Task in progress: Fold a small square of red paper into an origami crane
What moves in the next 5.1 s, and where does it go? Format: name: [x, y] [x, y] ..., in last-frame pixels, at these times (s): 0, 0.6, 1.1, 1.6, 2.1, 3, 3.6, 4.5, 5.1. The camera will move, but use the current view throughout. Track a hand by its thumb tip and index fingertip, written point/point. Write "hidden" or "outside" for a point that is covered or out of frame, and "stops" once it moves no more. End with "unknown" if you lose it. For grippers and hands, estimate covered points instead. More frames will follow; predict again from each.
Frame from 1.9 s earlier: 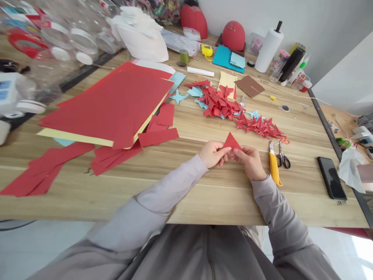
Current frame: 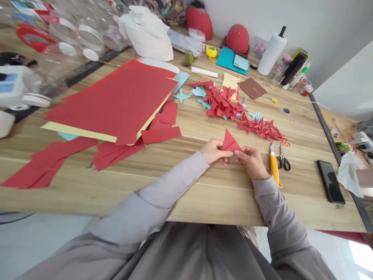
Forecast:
small folded red paper: [230, 143] [230, 145] [230, 145] [233, 150] [229, 157] [226, 152] [225, 152] [225, 150] [228, 152]
left hand: [236, 155]/[234, 153] [236, 158]/[236, 154] [237, 157]/[237, 153] [236, 151]/[235, 147] [237, 151]/[236, 151] [231, 143]/[229, 147] [230, 143]/[228, 147] [229, 141]/[227, 145] [233, 147]/[231, 148]

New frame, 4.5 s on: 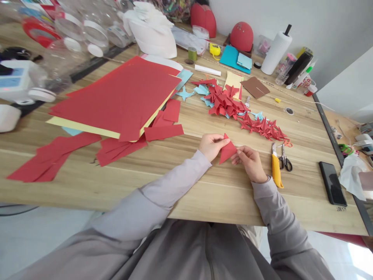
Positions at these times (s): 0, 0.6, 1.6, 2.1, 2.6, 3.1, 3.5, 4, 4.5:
small folded red paper: [227, 149] [230, 151] [243, 152] [231, 150] [229, 147] [233, 145] [232, 142] [243, 138] [240, 144]
left hand: [232, 140]/[229, 144] [235, 146]/[234, 147] [228, 140]/[228, 144] [236, 146]/[235, 149] [234, 143]/[229, 149] [238, 149]/[233, 153] [241, 154]/[238, 149] [236, 148]/[233, 141] [238, 147]/[241, 143]
right hand: [237, 151]/[236, 154] [238, 149]/[237, 152] [249, 144]/[251, 150] [239, 151]/[239, 152] [241, 150]/[238, 149] [239, 149]/[238, 153] [239, 149]/[238, 152] [248, 143]/[247, 148] [242, 148]/[242, 153]

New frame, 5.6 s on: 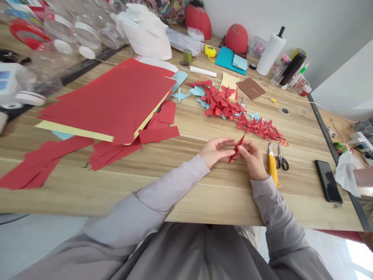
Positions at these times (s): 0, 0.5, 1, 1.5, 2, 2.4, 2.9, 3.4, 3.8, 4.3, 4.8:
small folded red paper: [237, 149] [235, 152] [238, 157] [239, 159] [230, 155] [229, 156] [229, 155] [231, 152] [229, 150] [232, 153] [233, 152]
left hand: [236, 152]/[236, 141] [233, 158]/[237, 145] [237, 148]/[237, 145] [239, 154]/[239, 149] [235, 147]/[230, 148] [233, 145]/[232, 147] [234, 148]/[235, 146] [236, 150]/[235, 151] [232, 142]/[236, 146] [237, 152]/[237, 150] [235, 150]/[232, 149]
right hand: [240, 147]/[240, 144] [236, 152]/[237, 145] [236, 152]/[237, 151] [233, 154]/[237, 153] [237, 150]/[236, 149] [236, 149]/[236, 152] [235, 150]/[235, 149] [232, 152]/[234, 151] [234, 150]/[236, 152] [237, 149]/[238, 151] [238, 149]/[238, 151]

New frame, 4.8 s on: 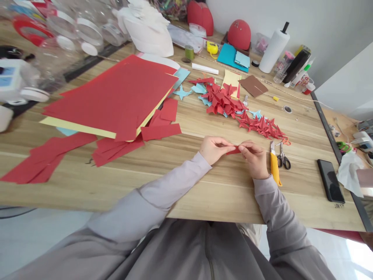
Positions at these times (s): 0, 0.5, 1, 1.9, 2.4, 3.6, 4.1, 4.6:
small folded red paper: [234, 150] [236, 147] [237, 148] [236, 146] [235, 145] [229, 155] stops
right hand: [240, 148]/[239, 149] [238, 150]/[238, 148] [238, 150]/[238, 148] [239, 146]/[239, 151] [236, 148]/[234, 148] [236, 150]/[234, 149] [232, 152]/[234, 150] [237, 148]/[236, 153]

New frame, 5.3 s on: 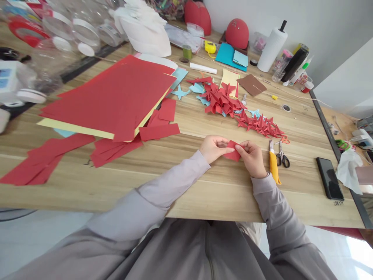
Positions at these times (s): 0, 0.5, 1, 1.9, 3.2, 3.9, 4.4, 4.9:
small folded red paper: [233, 152] [231, 155] [232, 157] [238, 147] [231, 138] [231, 141] [231, 140] [236, 141]
left hand: [237, 150]/[234, 144] [236, 151]/[233, 147] [235, 149]/[233, 149] [238, 154]/[235, 141] [233, 147]/[232, 136] [234, 152]/[232, 138] [234, 151]/[232, 137] [231, 140]/[230, 134]
right hand: [236, 146]/[238, 149] [236, 145]/[236, 151] [235, 147]/[235, 150] [242, 142]/[243, 147] [235, 151]/[238, 138] [241, 147]/[240, 139] [239, 147]/[239, 138] [237, 149]/[238, 144]

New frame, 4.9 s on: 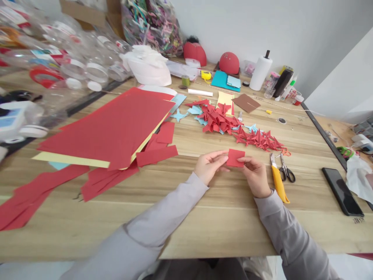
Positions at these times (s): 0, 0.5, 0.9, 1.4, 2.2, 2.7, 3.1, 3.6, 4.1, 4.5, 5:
left hand: [230, 158]/[230, 151] [230, 161]/[227, 151] [231, 163]/[228, 154] [235, 169]/[229, 156] [236, 168]/[233, 171] [241, 171]/[238, 175] [238, 171]/[235, 176] [240, 171]/[235, 178] [240, 168]/[236, 176] [241, 173]/[236, 178] [241, 176]/[235, 178]
right hand: [238, 166]/[239, 161] [234, 169]/[235, 164] [234, 168]/[233, 167] [238, 165]/[239, 162] stops

